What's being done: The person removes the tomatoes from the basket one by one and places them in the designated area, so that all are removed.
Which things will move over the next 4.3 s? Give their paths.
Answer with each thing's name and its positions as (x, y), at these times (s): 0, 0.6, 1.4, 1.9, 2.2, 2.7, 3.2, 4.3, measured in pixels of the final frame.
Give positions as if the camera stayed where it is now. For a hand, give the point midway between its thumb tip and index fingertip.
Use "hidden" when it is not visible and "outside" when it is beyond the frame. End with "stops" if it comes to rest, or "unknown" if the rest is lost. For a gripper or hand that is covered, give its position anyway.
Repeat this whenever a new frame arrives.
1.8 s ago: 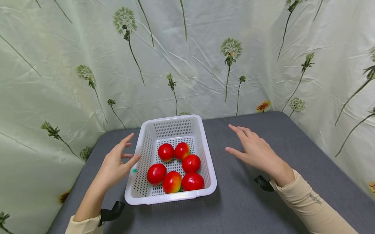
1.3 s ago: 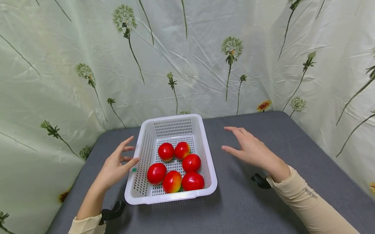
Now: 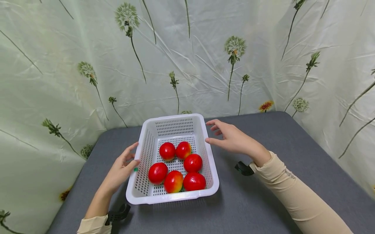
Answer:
right hand: (205, 133) (192, 133) (172, 132) (163, 137) (161, 140) (161, 146) (164, 149) (162, 151)

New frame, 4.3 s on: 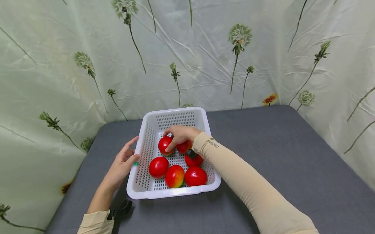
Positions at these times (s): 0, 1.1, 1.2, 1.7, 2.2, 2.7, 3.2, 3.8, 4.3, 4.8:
red and yellow tomato: (166, 146) (161, 141) (161, 141) (162, 136) (167, 132) (172, 129) (179, 126) (190, 122) (200, 119) (210, 119)
right hand: (162, 145) (158, 139) (158, 138) (160, 134) (164, 129) (170, 127) (177, 126) (189, 121) (199, 118) (210, 117)

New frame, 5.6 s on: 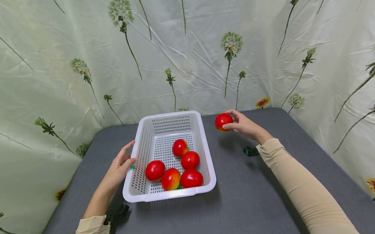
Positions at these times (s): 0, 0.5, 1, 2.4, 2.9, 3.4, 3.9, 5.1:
red and yellow tomato: (224, 123) (232, 126) (238, 129) (236, 133) (235, 134) (234, 132) (230, 128) (228, 130)
right hand: (223, 121) (230, 124) (235, 127) (230, 134) (230, 133) (230, 131) (225, 127) (225, 128)

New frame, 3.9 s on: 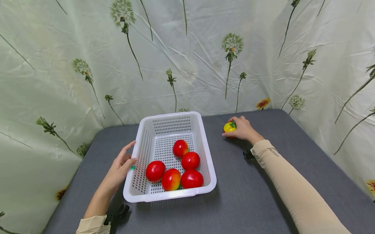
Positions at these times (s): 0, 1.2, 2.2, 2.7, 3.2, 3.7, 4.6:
right hand: (226, 128) (225, 129) (225, 129) (226, 123) (220, 118) (213, 117) (194, 122)

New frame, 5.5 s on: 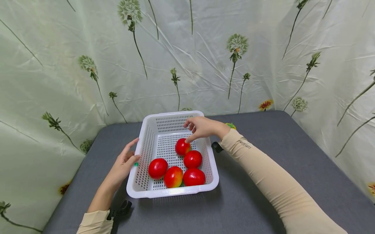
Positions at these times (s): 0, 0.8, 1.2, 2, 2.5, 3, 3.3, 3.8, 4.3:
red and yellow tomato: (183, 147) (183, 147) (183, 147) (176, 148) (173, 149) (173, 143) (175, 138) (179, 133) (185, 130)
right hand: (184, 135) (182, 140) (182, 144) (174, 146) (169, 147) (168, 142) (171, 137) (175, 132) (181, 129)

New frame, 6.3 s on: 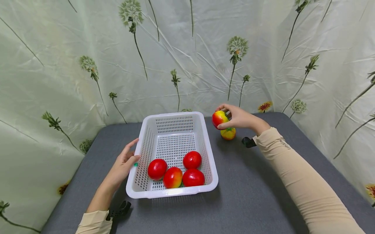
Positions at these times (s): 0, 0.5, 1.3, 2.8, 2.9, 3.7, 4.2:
red and yellow tomato: (220, 120) (234, 123) (247, 129) (242, 133) stops
right hand: (216, 119) (230, 123) (243, 128) (239, 132) (239, 132) (241, 132) (245, 130)

